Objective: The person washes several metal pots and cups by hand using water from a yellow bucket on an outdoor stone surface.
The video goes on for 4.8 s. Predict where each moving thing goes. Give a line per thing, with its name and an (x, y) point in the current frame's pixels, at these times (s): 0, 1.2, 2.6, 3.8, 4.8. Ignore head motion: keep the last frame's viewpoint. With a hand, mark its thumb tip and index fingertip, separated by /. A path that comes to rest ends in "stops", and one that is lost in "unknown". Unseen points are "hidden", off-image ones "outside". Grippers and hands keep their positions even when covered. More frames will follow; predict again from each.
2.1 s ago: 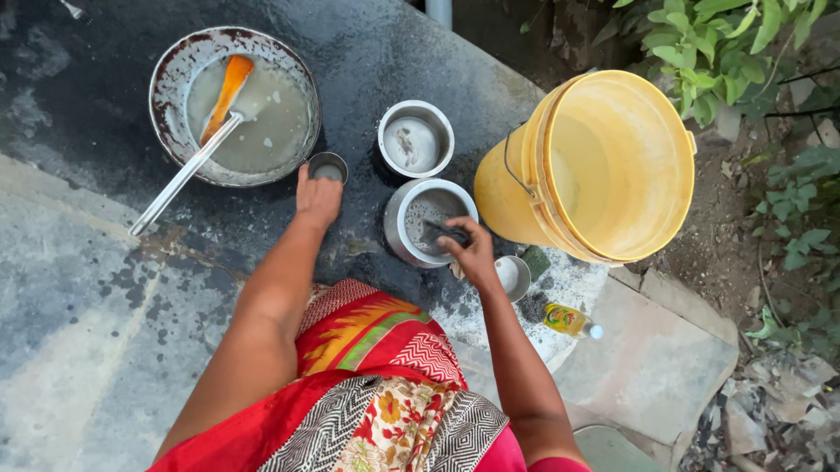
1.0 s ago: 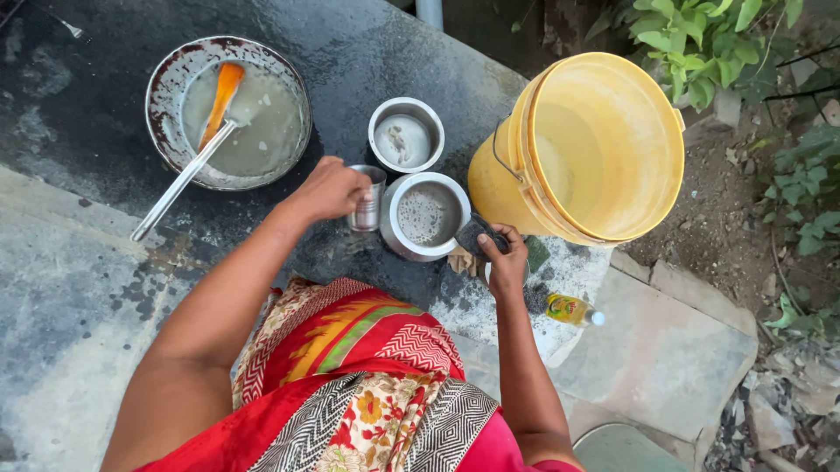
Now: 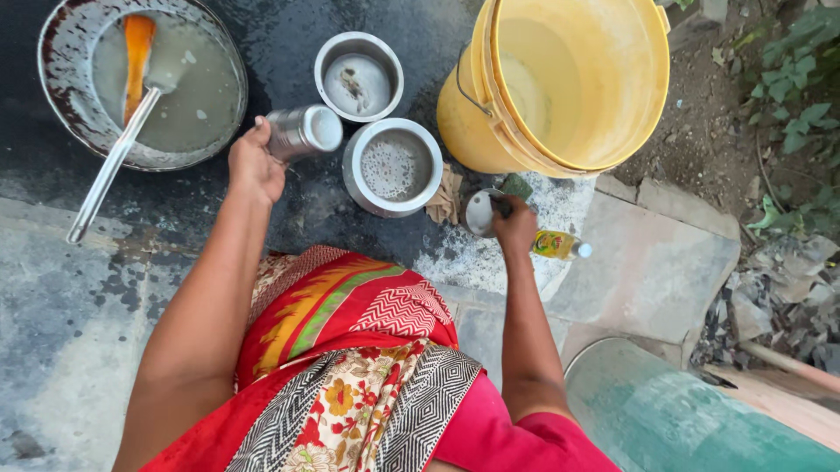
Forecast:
steel tumbler: (302, 132) (282, 164) (259, 183) (270, 187) (269, 193)
dark scrubbing pad: (500, 206) (306, 176) (250, 165) hidden hidden
left hand: (260, 117)/(279, 117) (261, 173)/(261, 156) (255, 198)/(254, 189) (251, 203)/(253, 196) (252, 202)/(259, 196)
right hand: (498, 212)/(501, 197) (343, 200)/(302, 169) (268, 222)/(231, 147) (278, 227)/(249, 149) (267, 234)/(227, 167)

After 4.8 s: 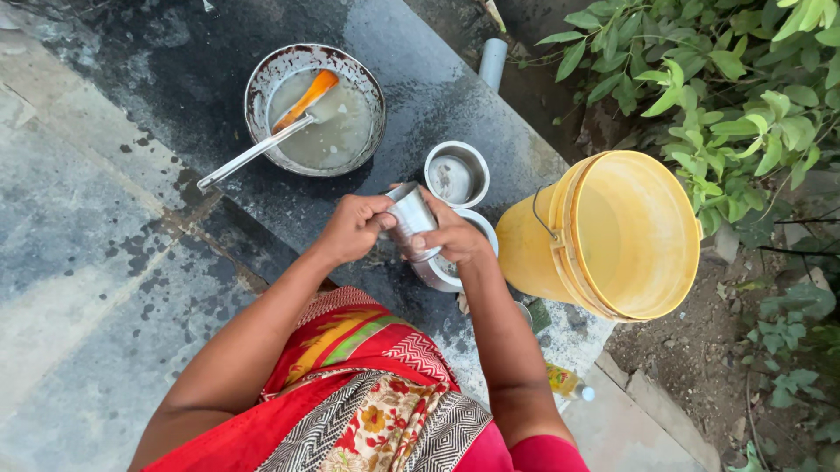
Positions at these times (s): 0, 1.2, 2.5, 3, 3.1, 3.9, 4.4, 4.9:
steel tumbler: (413, 220) (388, 204) (407, 227) (397, 225) (398, 229) (416, 218) (408, 228) (400, 223)
dark scrubbing pad: hidden (422, 226) hidden (451, 206) hidden hidden hidden hidden
left hand: (391, 221)/(398, 219) (374, 239)/(390, 232) (423, 256)/(417, 177) (378, 223)/(421, 215) (373, 220)/(421, 223) (405, 220)/(432, 197) (416, 247)/(400, 190) (414, 261)/(373, 177)
right hand: (411, 247)/(394, 188) (420, 230)/(422, 201) (426, 191)/(425, 204) (458, 194)/(433, 196) (461, 205)/(427, 202) (444, 180)/(446, 197) (427, 182)/(429, 202) (400, 190)/(415, 209)

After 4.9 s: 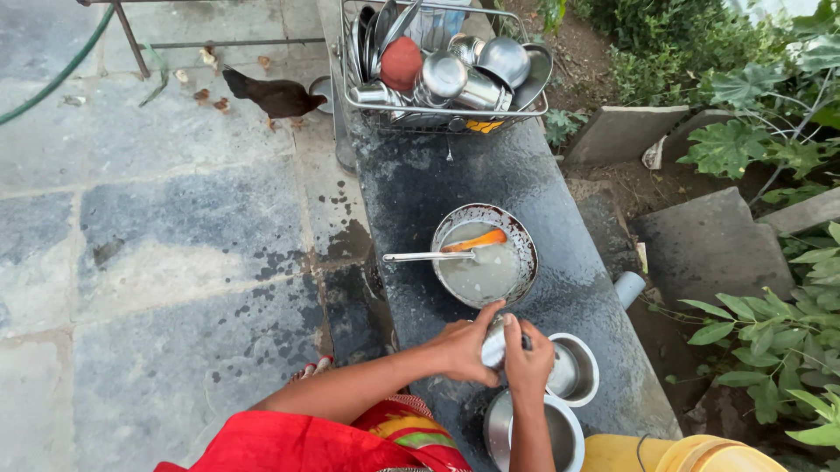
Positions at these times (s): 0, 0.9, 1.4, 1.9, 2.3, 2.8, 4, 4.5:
steel tumbler: (499, 344) (515, 345) (501, 319) (482, 327) (481, 329) (481, 327) (467, 323) (458, 297)
left hand: (494, 383)/(497, 295) (510, 336)/(522, 321) (498, 300)/(496, 295) (486, 299)/(485, 289) (492, 304)/(492, 289) (490, 298)/(493, 284) (484, 299)/(484, 286) (452, 256)/(467, 269)
right hand: (512, 318)/(514, 340) (558, 338)/(546, 341) (508, 331)/(512, 323) (486, 342)/(480, 317) (488, 341)/(473, 317) (496, 347)/(481, 313) (438, 351)/(446, 312) (506, 349)/(517, 314)

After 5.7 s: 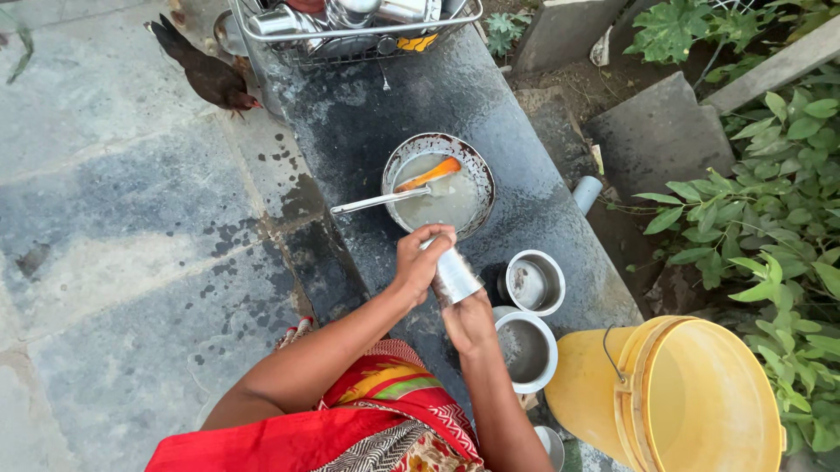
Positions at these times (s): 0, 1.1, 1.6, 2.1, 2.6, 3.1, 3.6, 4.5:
right hand: (448, 280)/(444, 261) (438, 287)/(442, 274) (444, 304)/(436, 286) (420, 319)/(420, 282) (421, 316)/(423, 283) (423, 316)/(420, 282) (425, 313)/(424, 278) (424, 310)/(424, 274)

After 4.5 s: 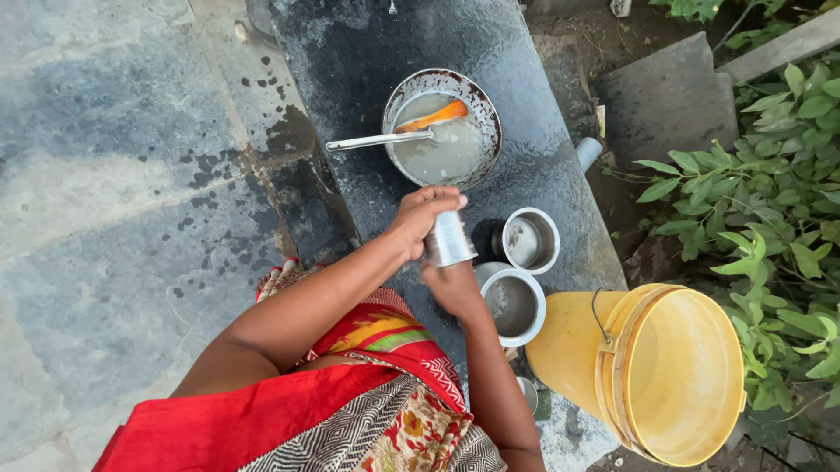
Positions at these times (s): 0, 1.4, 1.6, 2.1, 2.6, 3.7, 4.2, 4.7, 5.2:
steel tumbler: (448, 237) (466, 251) (466, 248) (507, 285) (546, 288) (597, 297) (563, 293) (554, 289) (561, 300)
dark scrubbing pad: hidden (481, 290) (526, 344) (525, 411) (532, 406) stops
left hand: (461, 202)/(460, 194) (477, 213)/(476, 206) (468, 205)/(478, 222) (512, 245)/(525, 267) (549, 265)/(540, 264) (598, 303)/(598, 267) (554, 256)/(549, 275) (544, 255)/(552, 290) (554, 269)/(552, 301)
right hand: (422, 265)/(425, 228) (477, 290)/(485, 272) (523, 348)/(533, 336) (529, 409)/(542, 400) (638, 351)/(631, 343) (619, 352)/(611, 350) (662, 347)/(651, 331) (608, 363)/(602, 363) (653, 311)/(637, 295)

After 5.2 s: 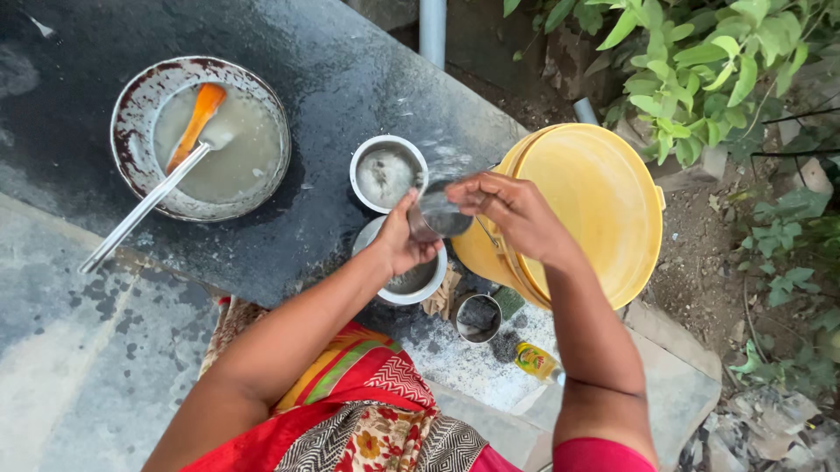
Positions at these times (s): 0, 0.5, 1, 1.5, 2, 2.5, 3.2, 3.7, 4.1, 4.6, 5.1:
steel tumbler: (438, 211) (387, 201) (416, 258) (403, 228) (464, 236) (510, 263) (572, 224) (562, 211) (554, 202) (479, 231) (439, 241)
round-bellied aluminium pot: (402, 260) (402, 260) (402, 260) (402, 260) (402, 260) (387, 272) (396, 173) (395, 222) (396, 199) (416, 174) (400, 166)
left hand: (408, 190)/(434, 216) (361, 179)/(393, 198) (423, 233)/(415, 209) (385, 204)/(377, 194) (403, 282)/(402, 247) (392, 268)/(393, 264) (339, 171)/(364, 163) (397, 220)/(391, 215) (405, 189)/(405, 177) (440, 154)/(429, 137) (446, 159)/(432, 158)
right hand: (476, 197)/(453, 191) (462, 225)/(448, 218) (415, 223)/(402, 214) (418, 276)/(437, 221) (488, 256)/(481, 244) (541, 294)/(532, 275) (563, 223)/(590, 189) (500, 231)/(504, 216) (548, 219)/(550, 176) (480, 233)/(452, 185) (443, 235)/(408, 194)

